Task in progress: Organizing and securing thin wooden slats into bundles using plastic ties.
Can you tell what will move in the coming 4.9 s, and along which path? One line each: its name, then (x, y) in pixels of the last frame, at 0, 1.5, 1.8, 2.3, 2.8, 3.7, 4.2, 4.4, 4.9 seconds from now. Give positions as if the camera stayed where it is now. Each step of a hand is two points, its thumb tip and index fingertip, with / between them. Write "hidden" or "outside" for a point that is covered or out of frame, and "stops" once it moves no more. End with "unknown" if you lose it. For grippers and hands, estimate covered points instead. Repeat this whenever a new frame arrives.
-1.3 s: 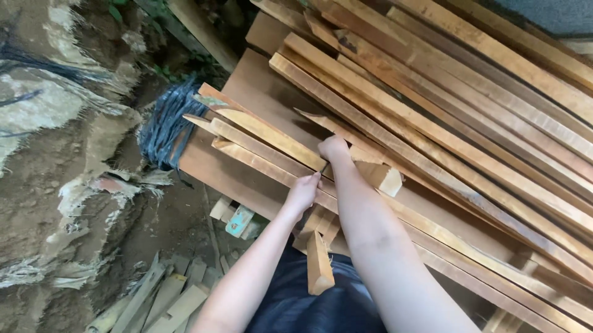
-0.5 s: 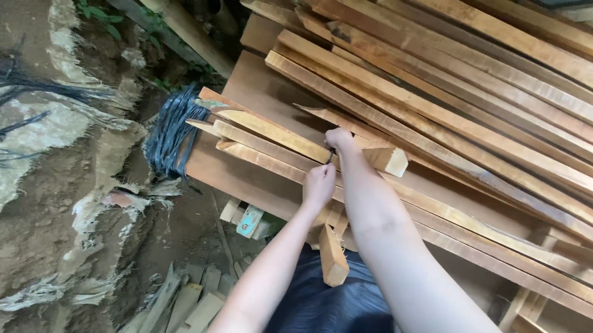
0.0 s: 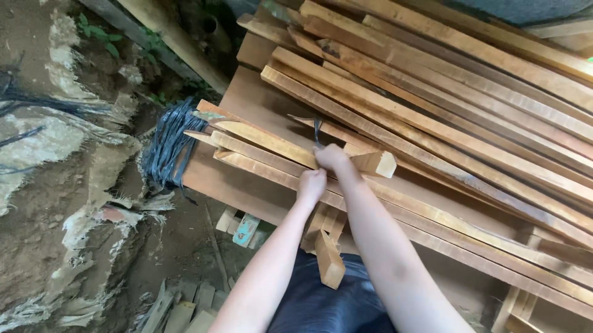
bundle of wooden slats: (426, 225) (431, 231) (431, 232) (428, 229) (430, 229) (426, 239) (430, 236) stops
black plastic tie: (320, 148) (321, 161) (320, 162) (316, 158) (319, 159) (320, 172) (311, 175) (315, 177) (321, 177)
left hand: (323, 171)/(328, 180) (319, 172)/(323, 185) (320, 172)/(323, 186) (310, 162)/(313, 177) (317, 169)/(318, 177) (319, 180)/(325, 187) (258, 181)/(267, 196) (289, 202)/(295, 224) (304, 221)/(309, 237)
right hand: (314, 149)/(327, 156) (323, 142)/(321, 147) (323, 145)/(321, 150) (325, 139)/(320, 137) (326, 140)/(325, 143) (321, 151)/(326, 153) (320, 142)/(322, 146) (328, 138)/(327, 142) (330, 138)/(334, 139)

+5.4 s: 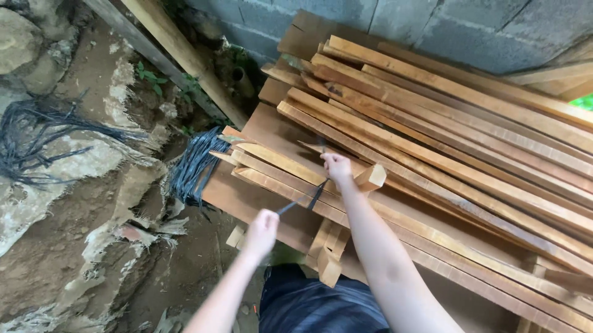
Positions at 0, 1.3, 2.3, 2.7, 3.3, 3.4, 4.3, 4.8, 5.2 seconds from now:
left hand: (278, 217)/(279, 221) (312, 179)/(308, 180) (316, 177)/(316, 177) (311, 180)/(313, 180) (307, 159)/(303, 163) (306, 157)/(303, 162) (325, 182)/(322, 183) (322, 187)/(317, 187) (323, 181)/(322, 183)
right hand: (326, 153)/(323, 157) (317, 168)/(314, 174) (324, 184)/(321, 181) (320, 183)/(315, 175) (330, 205)/(324, 202) (331, 204)/(325, 201) (324, 167)/(318, 168) (325, 165)/(321, 165) (315, 199)/(330, 192)

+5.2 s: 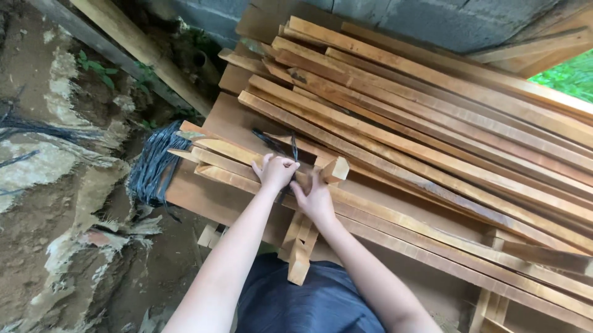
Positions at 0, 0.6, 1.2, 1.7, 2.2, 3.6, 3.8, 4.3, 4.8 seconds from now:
bundle of wooden slats: (391, 229) (391, 229) (391, 229) (391, 229) (391, 229) (402, 238) stops
black plastic tie: (291, 165) (292, 177) (292, 182) (291, 178) (297, 173) (292, 194) (292, 193) (289, 196) (284, 199)
left hand: (297, 165)/(296, 167) (289, 156)/(293, 159) (289, 154)/(294, 159) (293, 152)/(293, 153) (300, 167)/(298, 166) (279, 176)/(281, 191) (278, 176)/(281, 189) (276, 179)/(281, 191) (281, 184)/(274, 199)
right hand: (289, 185)/(304, 177) (301, 182)/(300, 181) (297, 197)/(296, 207) (289, 166)/(292, 159) (303, 149)/(298, 150) (273, 178)/(300, 180) (274, 177)/(301, 178) (272, 178)/(302, 179) (278, 172)/(289, 153)

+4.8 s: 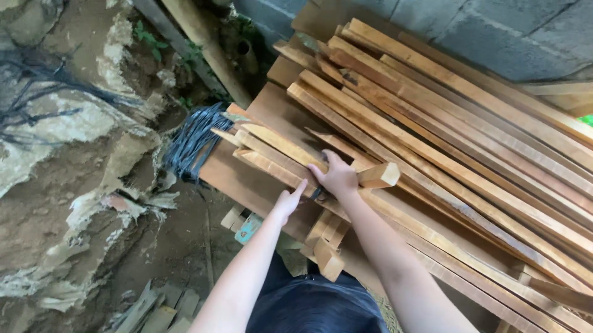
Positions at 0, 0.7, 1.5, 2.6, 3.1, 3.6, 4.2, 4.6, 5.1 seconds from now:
bundle of wooden slats: (424, 252) (407, 237) (407, 237) (407, 237) (407, 237) (409, 259) (416, 258) (401, 256) (403, 258)
black plastic tie: (319, 193) (319, 175) stops
black plastic tie: hidden hidden (219, 148) (334, 189) (372, 238) (379, 245) (439, 298) (439, 287) (464, 295)
left hand: (310, 180)/(297, 194) (205, 167)/(203, 162) (212, 168)/(207, 167) (308, 192)/(305, 178) (303, 194)/(302, 173) (327, 199)/(317, 184) (425, 291)/(443, 249) (403, 284)/(433, 249) (410, 286)/(438, 253)
right hand: (310, 168)/(324, 151) (218, 169)/(220, 165) (223, 145)/(223, 145) (354, 204)/(355, 201) (392, 257)/(399, 241) (394, 263)/(396, 243) (443, 310)/(420, 301) (448, 294)/(420, 298) (482, 293)/(451, 290)

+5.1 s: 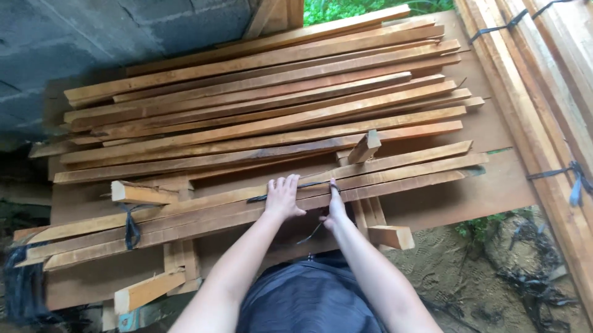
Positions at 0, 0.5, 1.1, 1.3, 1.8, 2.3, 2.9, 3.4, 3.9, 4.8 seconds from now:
bundle of wooden slats: (269, 205) (269, 199) (275, 194) (277, 194) (273, 197) (274, 202) (273, 202) (273, 201) (282, 200) (276, 200)
black plastic tie: (332, 185) (334, 188) (339, 188) (339, 191) (333, 194) (329, 195) (324, 223) (328, 230) (321, 236) (321, 236)
left hand: (303, 215)/(296, 175) (319, 158)/(311, 175) (319, 168)/(306, 179) (315, 164)/(308, 174) (301, 210)/(306, 171) (300, 208)/(308, 173) (299, 209)/(308, 172) (301, 208)/(310, 171) (312, 168)/(304, 176) (317, 178)/(307, 186)
right hand: (330, 175)/(330, 188) (332, 175)/(325, 188) (342, 177)/(329, 190) (342, 177)/(332, 192) (337, 179)/(328, 194) (337, 188)/(335, 203) (333, 222)/(321, 221) (332, 234)/(330, 237) (324, 213)/(322, 211) (318, 210)/(319, 208)

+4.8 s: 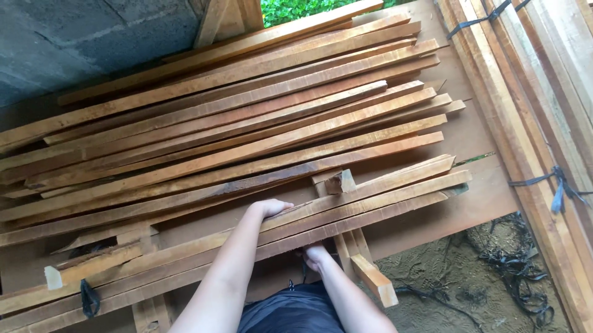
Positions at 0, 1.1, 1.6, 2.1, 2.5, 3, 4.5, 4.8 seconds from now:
black plastic tie: (304, 266) (283, 200) (302, 236) (299, 221) (291, 208) (286, 197) stops
left hand: (293, 207)/(284, 212) (288, 203)/(292, 205) (281, 203)/(288, 208) (283, 198)/(288, 202) (285, 202)/(289, 204) (287, 194)/(290, 196) (288, 191)/(291, 193) (289, 192)/(285, 190)
right hand: (299, 236)/(299, 232) (296, 257)/(296, 265) (303, 226)/(298, 235) (303, 201)/(287, 211) (280, 162)/(272, 171) (283, 209)/(281, 206) (295, 199)/(291, 193) (295, 209)/(288, 207)

